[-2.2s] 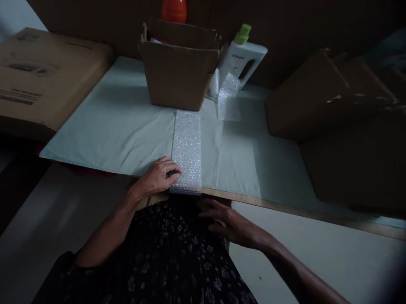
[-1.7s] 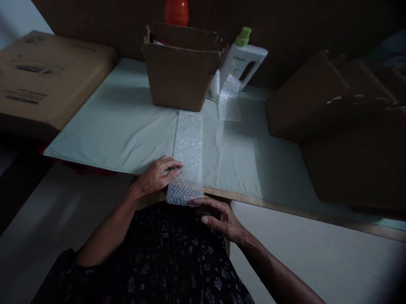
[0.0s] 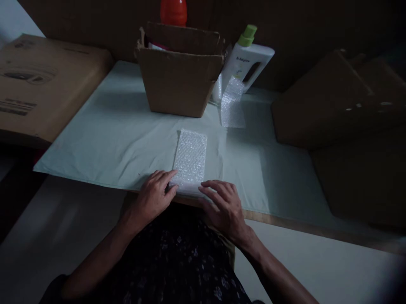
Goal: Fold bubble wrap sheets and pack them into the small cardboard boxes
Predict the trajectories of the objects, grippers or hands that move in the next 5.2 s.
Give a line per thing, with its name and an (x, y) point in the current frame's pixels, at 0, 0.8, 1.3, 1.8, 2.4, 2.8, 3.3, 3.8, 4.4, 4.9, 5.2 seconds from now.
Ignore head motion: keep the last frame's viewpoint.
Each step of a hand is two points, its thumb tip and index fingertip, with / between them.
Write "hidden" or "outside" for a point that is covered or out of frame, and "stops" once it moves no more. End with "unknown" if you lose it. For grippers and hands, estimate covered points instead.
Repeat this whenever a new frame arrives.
long bubble wrap strip: (190, 163) (190, 167) (189, 165) (181, 182) (208, 174) (246, 155) (174, 115) (170, 129) stops
small cardboard box with packets: (181, 74) (181, 74) (181, 74) (181, 74) (181, 74) (189, 89) (184, 128) (187, 119) (196, 115) (176, 130) (176, 127)
left hand: (174, 183)/(179, 173) (178, 185)/(183, 172) (172, 176)/(168, 163) (183, 183)/(180, 176) (173, 92)/(174, 59) (170, 87)/(179, 90) (160, 148)/(179, 142) (147, 147)/(120, 105) (173, 132)/(157, 114) (157, 177)/(128, 150) (157, 167)/(129, 122)
right hand: (200, 195)/(194, 187) (194, 189)/(190, 179) (197, 181)/(193, 174) (194, 188)/(196, 172) (215, 178)/(210, 177) (259, 164)/(256, 161) (191, 120)/(195, 118) (242, 82)/(240, 76) (220, 142)/(221, 134) (205, 138)/(205, 129) (201, 145)/(205, 131)

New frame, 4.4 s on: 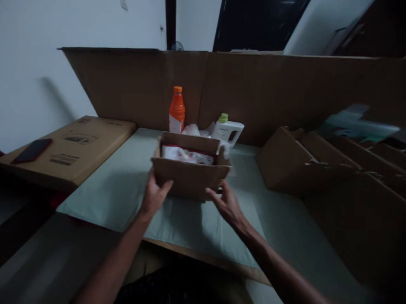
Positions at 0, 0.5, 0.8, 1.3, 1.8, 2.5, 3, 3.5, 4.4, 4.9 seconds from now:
small cardboard box with packets: (190, 169) (174, 178) (174, 176) (128, 152) (101, 117) (110, 112) (118, 116) stops
left hand: (173, 181)/(162, 167) (157, 220)/(136, 194) (159, 209)/(141, 172) (126, 181)/(98, 161) (110, 134)/(76, 124) (118, 128)/(90, 121) (142, 166)/(137, 156) (152, 192)/(154, 183) (196, 260)/(210, 237) (194, 253)/(203, 229)
right hand: (208, 190)/(210, 183) (197, 186)/(198, 179) (195, 191)/(199, 179) (159, 163)/(168, 146) (156, 182)/(153, 163) (157, 183)/(154, 164) (155, 180)/(150, 167) (163, 210)/(162, 200) (301, 170)/(318, 155) (305, 171)/(300, 171)

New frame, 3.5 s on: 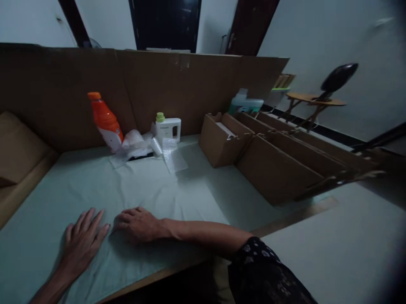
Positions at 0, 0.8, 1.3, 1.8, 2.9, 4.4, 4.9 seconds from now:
small cardboard box with white carton: (223, 139) (223, 139) (225, 143) (230, 181) (154, 182) (130, 180) (119, 166)
left hand: (104, 226)/(105, 212) (173, 268)/(178, 238) (170, 263)/(171, 234) (178, 207)/(170, 184) (120, 206)/(111, 197) (118, 208)/(111, 196) (111, 194)/(101, 184)
right hand: (123, 239)/(119, 228) (225, 145)/(231, 130) (228, 145)/(226, 145) (287, 206)/(296, 188) (182, 180)/(178, 178) (177, 199)/(174, 178) (172, 179)/(168, 170)

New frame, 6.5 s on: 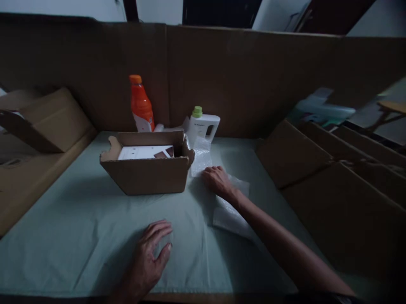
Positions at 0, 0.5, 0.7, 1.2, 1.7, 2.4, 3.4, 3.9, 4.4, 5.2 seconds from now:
short bubble wrap sheet: (202, 158) (201, 160) (200, 162) (192, 238) (192, 238) (187, 221) (282, 251) (274, 276) (202, 231) (204, 221)
long curled bubble wrap sheet: (232, 207) (232, 207) (232, 207) (229, 207) (233, 224) outside (209, 205) (209, 205) (209, 205) (213, 205)
left hand: (166, 240)/(173, 231) (164, 246)/(171, 237) (159, 256)/(167, 246) (162, 268)/(167, 251) (174, 255)/(172, 225) (81, 300)/(90, 264) (197, 205)/(189, 182) outside/(243, 303) (196, 259)/(183, 220) (193, 248)/(188, 230)
right hand: (205, 177)/(205, 179) (203, 179)/(203, 181) (205, 179)/(203, 181) (227, 221)/(227, 217) (246, 203)/(245, 203) (200, 200)/(202, 194) (322, 240)/(324, 224) (334, 250)/(341, 230) (217, 196)/(212, 187) (221, 256)/(209, 240)

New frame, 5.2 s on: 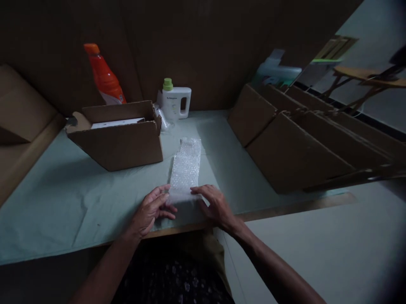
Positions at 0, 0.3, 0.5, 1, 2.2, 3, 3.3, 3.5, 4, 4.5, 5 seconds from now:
short bubble wrap sheet: (185, 179) (185, 172) (186, 173) (187, 173) (183, 176) (187, 192) (188, 195) (189, 192) (186, 189) (188, 179) (176, 200)
long curled bubble wrap sheet: (188, 162) (187, 162) (188, 162) (188, 162) (183, 166) (183, 173) (187, 176) (188, 176) (187, 175) (189, 171) (175, 197)
left hand: (172, 193)/(170, 186) (172, 194)/(177, 183) (175, 193)/(185, 186) (173, 193)/(186, 187) (179, 185)/(182, 177) (181, 200)/(184, 187) (179, 193)/(184, 188) (179, 189)/(186, 186) (177, 195)/(185, 189) (179, 180)/(181, 170) (175, 199)/(178, 193)
right hand: (197, 197)/(187, 189) (196, 177)/(191, 170) (195, 180)/(193, 170) (198, 185)/(196, 171) (193, 191)/(188, 189) (189, 173)/(190, 173) (194, 176)/(195, 178) (197, 175)/(197, 172) (193, 194)/(187, 189) (196, 188)/(192, 184) (184, 202)/(181, 199)

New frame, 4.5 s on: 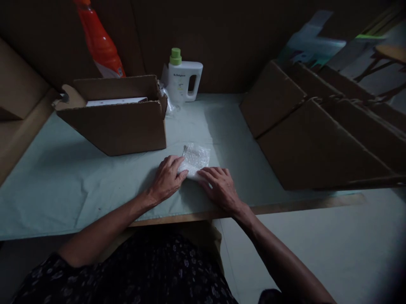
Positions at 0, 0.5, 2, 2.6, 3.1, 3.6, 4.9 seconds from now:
small cardboard box with white carton: (116, 116) (116, 116) (116, 116) (125, 115) (129, 114) (127, 115) (77, 144)
short bubble wrap sheet: (192, 170) (176, 191) (150, 105) (157, 97) hidden hidden hidden
long curled bubble wrap sheet: (194, 161) (177, 188) (150, 105) (157, 97) hidden hidden hidden
left hand: (183, 170)/(185, 160) (178, 191)/(181, 185) (61, 139)/(42, 120) (87, 116)/(87, 113) (88, 115)/(87, 113) (98, 138)/(75, 119) (54, 186)/(25, 169)
right hand: (200, 180)/(196, 175) (187, 195)/(184, 191) (154, 114)/(161, 100) (157, 87)/(159, 92) (155, 100)/(156, 106) (174, 104)/(176, 102) (102, 147)/(112, 128)

